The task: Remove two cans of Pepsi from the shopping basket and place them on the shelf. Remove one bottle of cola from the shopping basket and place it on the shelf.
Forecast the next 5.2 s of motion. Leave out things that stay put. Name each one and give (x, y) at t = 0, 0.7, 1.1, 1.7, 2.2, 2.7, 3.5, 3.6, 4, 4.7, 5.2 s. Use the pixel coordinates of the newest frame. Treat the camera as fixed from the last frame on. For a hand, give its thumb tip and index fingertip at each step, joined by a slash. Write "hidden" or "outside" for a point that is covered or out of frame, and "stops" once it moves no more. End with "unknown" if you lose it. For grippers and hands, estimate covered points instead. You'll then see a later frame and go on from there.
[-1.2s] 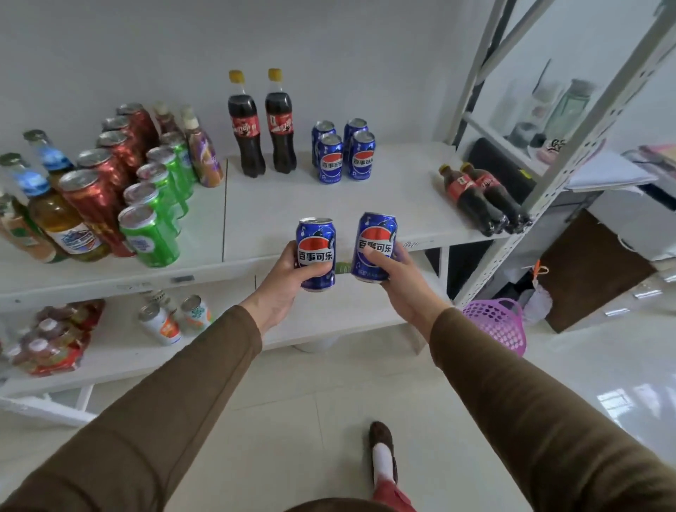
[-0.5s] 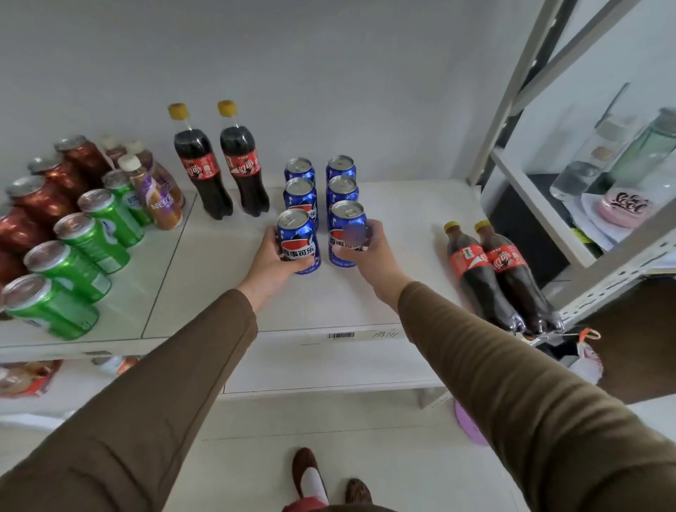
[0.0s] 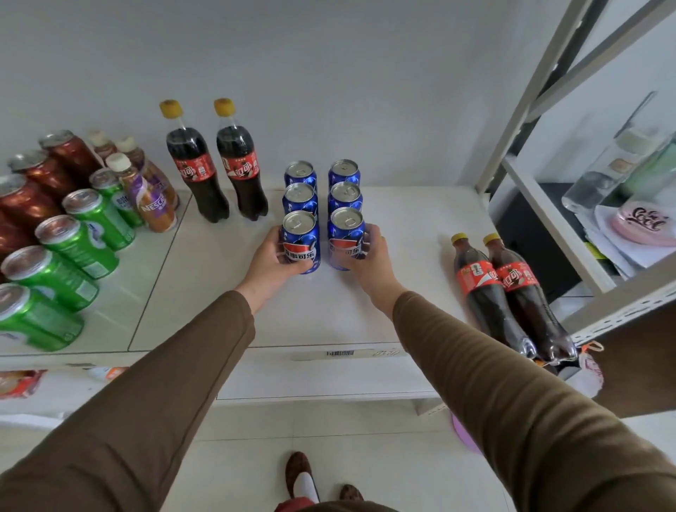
left hand: (314, 264)/(298, 229) (269, 301)/(229, 251) (66, 481)/outside unknown
right hand: (333, 255)/(355, 228) (312, 275)/(336, 228) (91, 451)/(84, 379) unknown

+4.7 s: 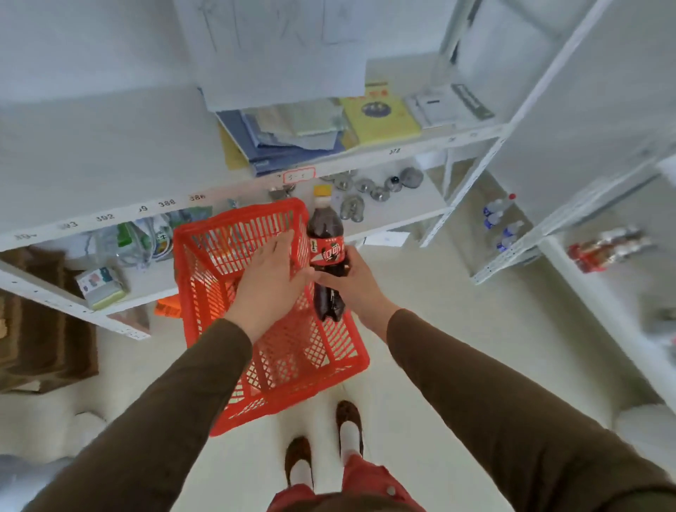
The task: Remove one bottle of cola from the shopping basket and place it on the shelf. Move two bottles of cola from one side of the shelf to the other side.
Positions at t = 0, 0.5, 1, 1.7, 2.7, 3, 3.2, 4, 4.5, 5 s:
cola bottle with yellow cap: (327, 254) (639, 313) outside outside outside outside outside stops
left hand: (311, 266)/(289, 229) (615, 328)/(612, 268) outside outside outside outside outside outside outside outside
right hand: (309, 274)/(325, 255) (619, 337)/(655, 315) outside outside outside outside outside outside outside outside

